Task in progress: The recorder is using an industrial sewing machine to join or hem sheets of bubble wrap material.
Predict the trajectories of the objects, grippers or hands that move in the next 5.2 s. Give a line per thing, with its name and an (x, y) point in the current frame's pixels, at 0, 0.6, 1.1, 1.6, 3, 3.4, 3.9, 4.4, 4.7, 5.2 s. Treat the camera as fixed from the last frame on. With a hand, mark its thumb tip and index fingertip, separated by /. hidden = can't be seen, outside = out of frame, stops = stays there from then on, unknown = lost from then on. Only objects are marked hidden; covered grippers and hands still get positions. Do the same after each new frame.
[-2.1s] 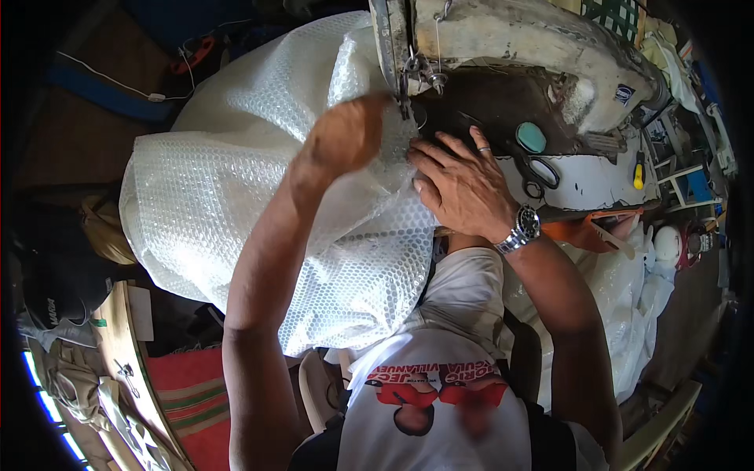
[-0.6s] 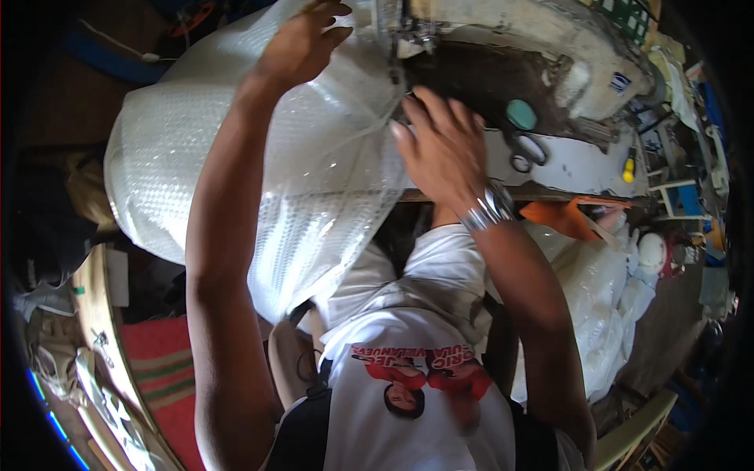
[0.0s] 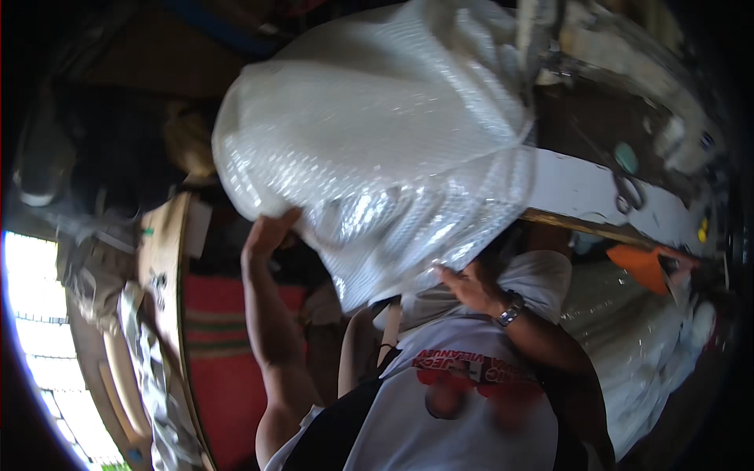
large bubble wrap sheet: (383, 159) (377, 157) (379, 157) (383, 138) (408, 133) (403, 132) (387, 126) (401, 124) (384, 122) (388, 141)
left hand: (291, 210)/(286, 210) (242, 119)/(222, 116) (310, 95)/(338, 60) (359, 346)/(345, 328) (490, 143)/(502, 118) (503, 216)/(518, 186) (509, 220)/(522, 191) (508, 214)/(524, 183) stops
right hand: (432, 274)/(433, 264) (434, 308)/(438, 284) (444, 267)/(435, 253) (428, 284)/(435, 280) (492, 249)/(504, 262) (543, 220)/(547, 207) (528, 173)/(527, 161) (574, 152)/(576, 142) (589, 153)/(594, 137) (524, 148)/(520, 125)

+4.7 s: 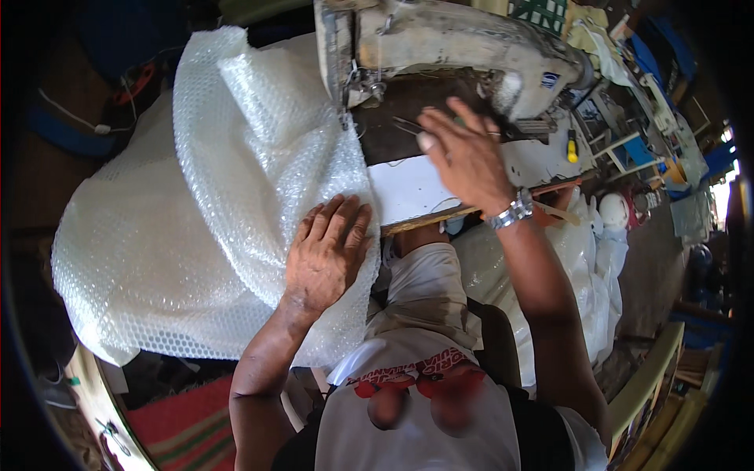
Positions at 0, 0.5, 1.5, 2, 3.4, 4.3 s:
large bubble wrap sheet: (218, 206) (227, 223) (199, 223) (202, 219) (270, 196) (206, 224)
left hand: (362, 241)/(367, 207) (363, 239)/(366, 206) (321, 100)/(318, 88) (326, 111)/(331, 99) (300, 58)/(304, 42) (58, 303)/(52, 297)
right hand: (423, 148)/(426, 128) (357, 172)/(348, 149) (380, 249)/(365, 220) (381, 255)/(367, 224) (361, 174)/(359, 158) (356, 334)/(342, 289)

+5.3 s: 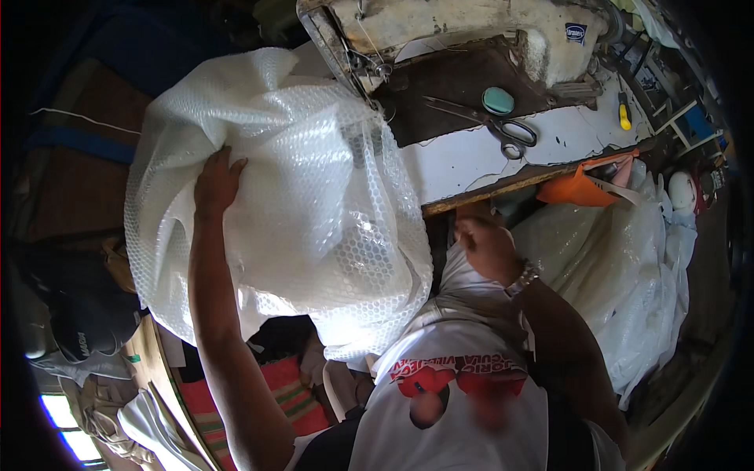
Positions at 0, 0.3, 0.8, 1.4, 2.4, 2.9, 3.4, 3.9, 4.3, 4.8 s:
large bubble wrap sheet: (283, 206) (277, 195) (270, 196) (275, 199) (255, 201) (276, 200) (270, 196) (257, 194) (266, 190) (257, 194)
left hand: (238, 163)/(225, 149) (301, 318)/(320, 313) (239, 278)/(245, 283) (222, 192)/(212, 181) (346, 325)/(322, 311) (391, 328)/(357, 307) (394, 283)/(375, 261) (383, 194)/(380, 164) stops
right hand: (451, 235)/(459, 228) (406, 295)/(395, 273) (390, 269)/(399, 270) (405, 322)/(393, 303) (386, 278)/(387, 269) (403, 281)/(400, 265) (398, 239)/(385, 205) (400, 183)/(390, 165) (389, 169)/(390, 145) (451, 123)/(455, 102)

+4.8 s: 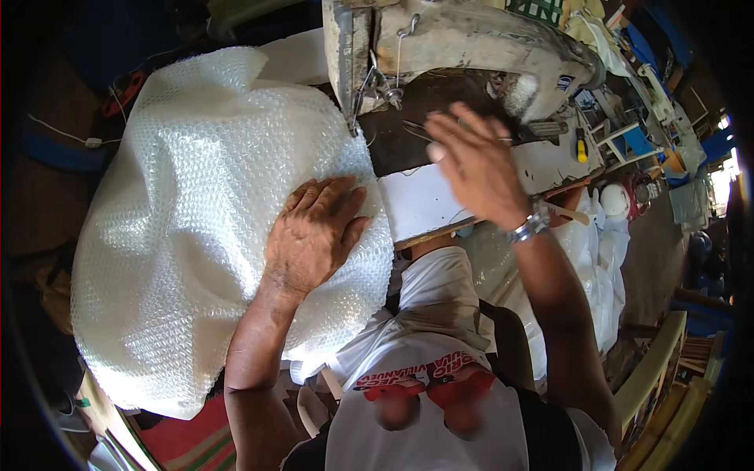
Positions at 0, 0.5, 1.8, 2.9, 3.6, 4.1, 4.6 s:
large bubble wrap sheet: (218, 224) (226, 223) (265, 231) (199, 241) (268, 217) (240, 235) (221, 234)
left hand: (361, 223)/(358, 194) (357, 220)/(359, 195) (329, 116)/(323, 97) (301, 91)/(311, 79) (290, 65)/(296, 55) (274, 360)/(276, 347) (206, 268)/(180, 247)
right hand: (435, 155)/(436, 131) (368, 187)/(357, 160) (379, 271)/(367, 235) (374, 225)/(372, 192) (359, 186)/(361, 158) (389, 330)/(380, 326) (329, 316)/(323, 298)

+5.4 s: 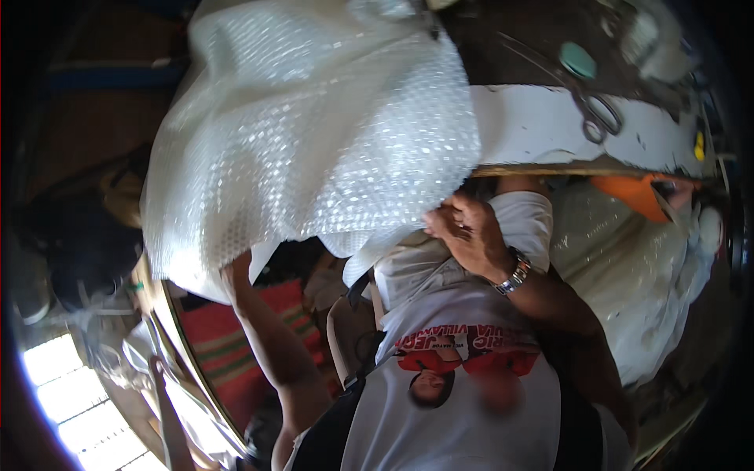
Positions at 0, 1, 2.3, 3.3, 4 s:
large bubble wrap sheet: (306, 147) (292, 128) (287, 123) (295, 118) (291, 116)
left hand: (242, 236)/(229, 221) (210, 151)/(207, 146) (412, 182)/(418, 121) (438, 193)/(451, 141) (451, 197)/(454, 154)
right hand: (421, 223)/(425, 216) (435, 260)/(434, 242) (439, 242)/(433, 232) (581, 105)/(587, 80) (440, 103)/(445, 62)

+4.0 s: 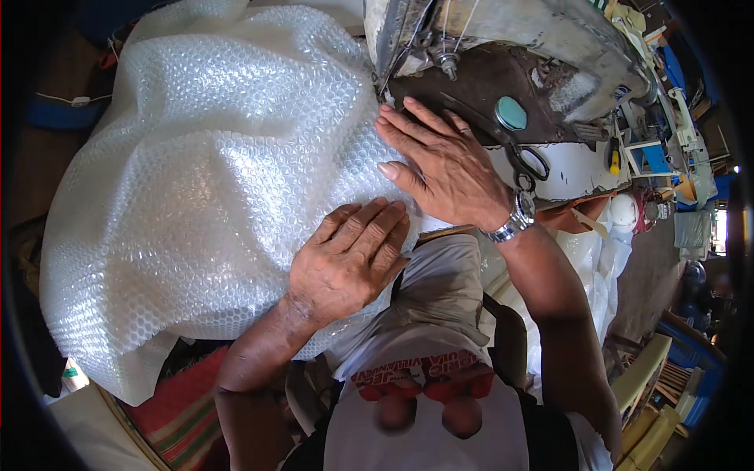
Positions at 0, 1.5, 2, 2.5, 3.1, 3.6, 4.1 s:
large bubble wrap sheet: (224, 188) (219, 221) (266, 131) (241, 213) (193, 208) (204, 179) (204, 170)
left hand: (399, 262)/(401, 222) (377, 264)/(381, 231) (367, 257)/(369, 227) (301, 50)/(297, 46) (361, 79)/(356, 57) (353, 75)/(364, 56) (340, 58)/(352, 32)
right hand: (383, 170)/(384, 123) (447, 211)/(420, 182) (376, 256)/(370, 227) (410, 252)/(391, 225) (422, 249)/(395, 220) (409, 256)/(397, 220) (394, 254)/(391, 192)

